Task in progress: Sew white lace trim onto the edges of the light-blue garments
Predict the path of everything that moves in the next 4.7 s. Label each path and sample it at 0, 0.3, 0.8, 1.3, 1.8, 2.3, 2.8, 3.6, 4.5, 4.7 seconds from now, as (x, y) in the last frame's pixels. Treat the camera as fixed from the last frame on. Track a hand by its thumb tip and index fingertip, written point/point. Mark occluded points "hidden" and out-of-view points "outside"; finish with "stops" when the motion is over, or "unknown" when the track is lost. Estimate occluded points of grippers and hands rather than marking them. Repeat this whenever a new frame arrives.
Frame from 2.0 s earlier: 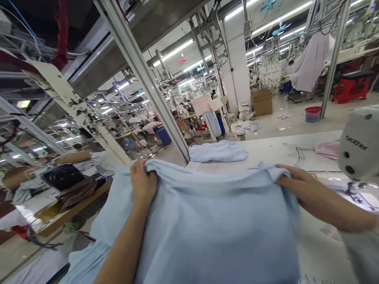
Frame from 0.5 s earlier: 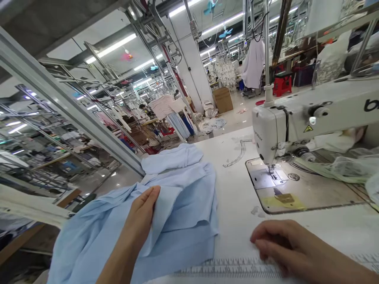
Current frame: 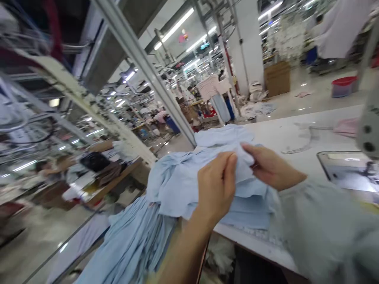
light-blue garment panel: (192, 180) (248, 197) (369, 236) (347, 208) (356, 214) (355, 208) (361, 207) (361, 200) (339, 190) (346, 195)

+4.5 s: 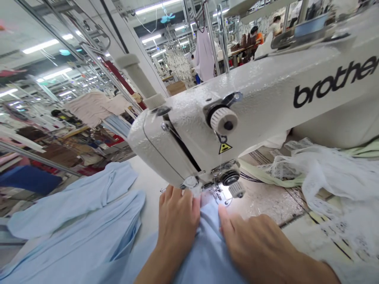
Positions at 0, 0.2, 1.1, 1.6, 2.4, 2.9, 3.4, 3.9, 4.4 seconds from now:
light-blue garment panel: (198, 256) (206, 257) (204, 263) (222, 278) (217, 240) (217, 249) (218, 259) (218, 273) (218, 273)
white lace strip: hidden hidden hidden hidden hidden (356, 216) (309, 209) (236, 230) (267, 208)
left hand: (198, 197)/(197, 208) (206, 203)/(208, 203) (206, 272)/(207, 237) (225, 239)/(231, 219) (220, 251)/(235, 230) unknown
right hand: (238, 225)/(223, 210) (236, 226)/(222, 208) (244, 251)/(232, 239) (249, 255)/(236, 237) (269, 280)/outside outside (331, 218)/(316, 218) (257, 231)/(254, 225) (291, 182)/(279, 171)

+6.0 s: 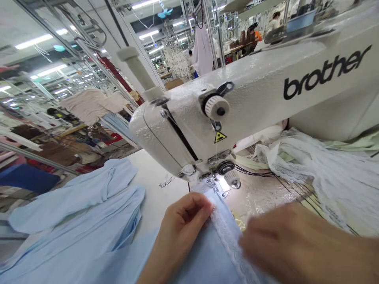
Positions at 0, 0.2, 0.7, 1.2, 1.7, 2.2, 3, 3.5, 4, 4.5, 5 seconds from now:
light-blue garment panel: (201, 256) (202, 251) (206, 245) (204, 233) (206, 227) (207, 228) (207, 224) (205, 228) (206, 232) (207, 234) (181, 228)
white lace strip: (230, 241) (228, 241) (224, 236) (217, 227) (217, 222) (218, 222) (217, 218) (218, 220) (223, 222) (221, 232) (224, 234)
left hand: (211, 206)/(209, 210) (204, 210)/(212, 206) (203, 204)/(211, 200) (207, 205)/(217, 198) (205, 207)/(217, 202) (207, 209)/(218, 200) (206, 203)/(219, 198) (206, 200)/(217, 194) (209, 205)/(217, 197) (206, 216)/(214, 207) (212, 226)/(223, 217)
right hand: (254, 234)/(257, 247) (233, 210)/(232, 209) (227, 219)/(227, 209) (228, 229)/(228, 212) (228, 226)/(228, 211) (232, 227)/(231, 213) (228, 219)/(227, 206) (227, 219)/(225, 202) (236, 225)/(230, 219) (237, 238)/(230, 219) (238, 245)/(235, 229)

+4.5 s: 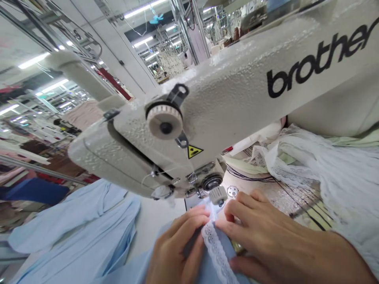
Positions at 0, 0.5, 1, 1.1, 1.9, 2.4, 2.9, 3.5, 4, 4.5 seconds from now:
light-blue garment panel: (198, 260) (170, 253) (164, 252) (165, 251) (158, 251) (164, 245) (159, 247) (158, 241) (153, 241) (160, 243)
white lace strip: (217, 252) (220, 255) (219, 247) (220, 248) (223, 244) (225, 254) (221, 237) (220, 238) (216, 232) (217, 249)
left hand: (201, 233)/(209, 223) (208, 245)/(219, 234) (207, 231)/(217, 219) (207, 236)/(219, 224) (208, 229)/(217, 217) (209, 247)/(221, 233) (208, 224)/(218, 213) (206, 227)/(217, 217) (206, 221)/(214, 212) (205, 247)/(213, 234)
right hand: (235, 260)/(227, 235) (236, 269)/(234, 248) (232, 254)/(227, 235) (235, 259)/(229, 239) (237, 254)/(233, 243) (238, 258)/(237, 251) (232, 242)/(228, 225) (234, 257)/(227, 231) (226, 248)/(228, 228) (233, 254)/(234, 244)

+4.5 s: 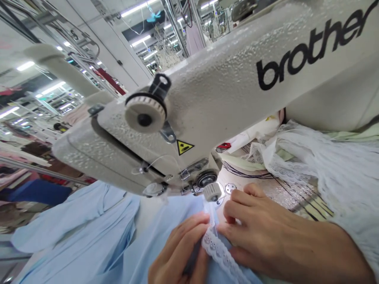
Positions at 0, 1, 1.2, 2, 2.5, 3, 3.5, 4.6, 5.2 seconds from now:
light-blue garment panel: (157, 241) (155, 234) (154, 236) (164, 231) (154, 241) (153, 248) (155, 241) (157, 234) (154, 232)
white lace strip: (214, 246) (218, 243) (217, 242) (213, 230) (206, 232) (214, 234) (203, 228) (208, 227) (214, 226)
left hand: (202, 244)/(210, 231) (203, 235)/(216, 223) (203, 235)/(217, 223) unknown
right hand: (230, 251)/(231, 241) (226, 244)/(237, 239) (226, 243)/(236, 239) (224, 242)/(231, 228) (222, 240)/(232, 224) (226, 252)/(224, 229) (228, 263)/(228, 233) (225, 258)/(226, 227) (227, 253)/(230, 235)

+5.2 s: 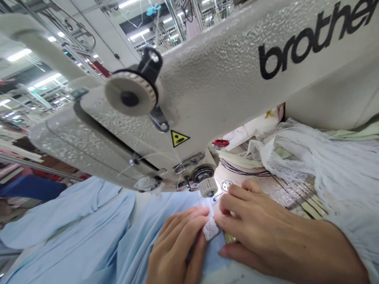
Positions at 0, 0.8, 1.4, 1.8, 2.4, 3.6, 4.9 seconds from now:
light-blue garment panel: (148, 229) (144, 229) (144, 231) (146, 232) (143, 235) (143, 231) (140, 235)
white lace strip: (210, 222) (203, 218) (207, 225) (205, 216) (206, 218) (208, 208) (206, 204)
left hand: (200, 232)/(210, 223) (198, 228)/(206, 213) (199, 231)/(212, 219) (200, 222)/(210, 212) (199, 229)/(210, 218) (201, 220)/(209, 212) (203, 221)/(214, 214)
right hand: (223, 250)/(226, 232) (224, 258)/(221, 229) (223, 259)/(222, 230) (222, 255)/(220, 223) (225, 256)/(225, 231) (222, 240)/(226, 230) (222, 232)/(228, 229)

